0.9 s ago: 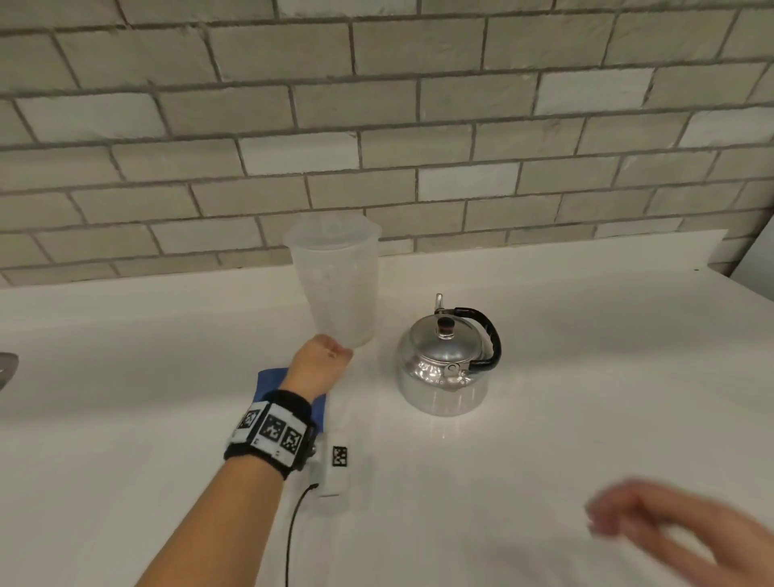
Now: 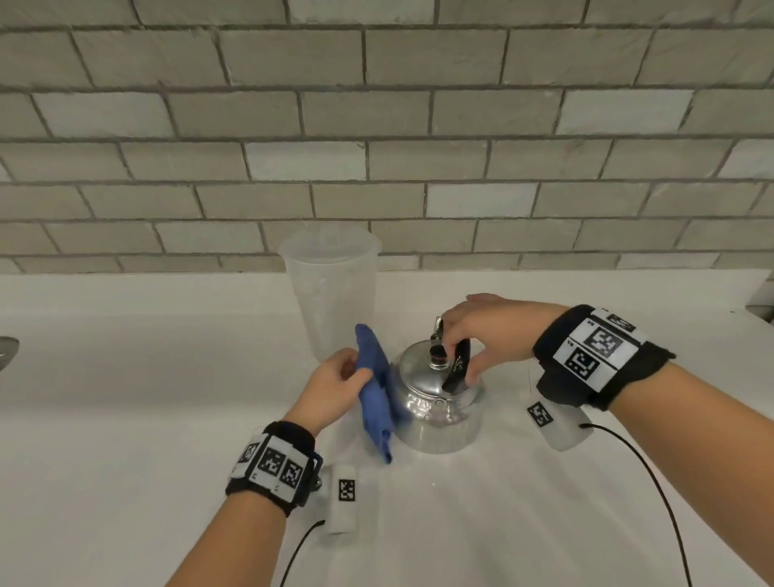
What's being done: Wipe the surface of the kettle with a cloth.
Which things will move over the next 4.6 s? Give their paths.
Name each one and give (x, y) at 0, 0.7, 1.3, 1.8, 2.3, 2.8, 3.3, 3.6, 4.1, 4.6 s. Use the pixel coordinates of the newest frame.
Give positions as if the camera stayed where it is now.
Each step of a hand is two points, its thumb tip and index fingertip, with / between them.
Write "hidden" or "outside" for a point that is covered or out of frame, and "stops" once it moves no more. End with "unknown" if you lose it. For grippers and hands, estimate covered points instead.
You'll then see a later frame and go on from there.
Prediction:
steel kettle with black handle: (435, 397) (433, 403) (402, 393) (421, 397) (423, 397) (425, 392) (425, 396) (426, 387) (425, 368) (422, 374)
blue cloth: (376, 390) (388, 389) (376, 397) (393, 402) (389, 396) (402, 402) (387, 400) (351, 384) (410, 380) (404, 415)
left hand: (370, 370)/(369, 374) (379, 352)/(395, 350) (351, 367)/(370, 364) (370, 364)/(379, 347) (367, 363)/(378, 355) (380, 362)/(392, 366) (375, 360)/(385, 351) (334, 366)/(342, 360) (397, 363)/(376, 344) (385, 364)/(404, 378)
right hand: (460, 383)/(452, 363) (411, 384)/(427, 355) (363, 319)/(383, 320) (420, 309)/(398, 309) (428, 330)/(428, 333) (436, 334)/(425, 331) (419, 385)/(432, 337) (402, 358)/(431, 327) (395, 320)/(417, 315) (394, 315)/(418, 313)

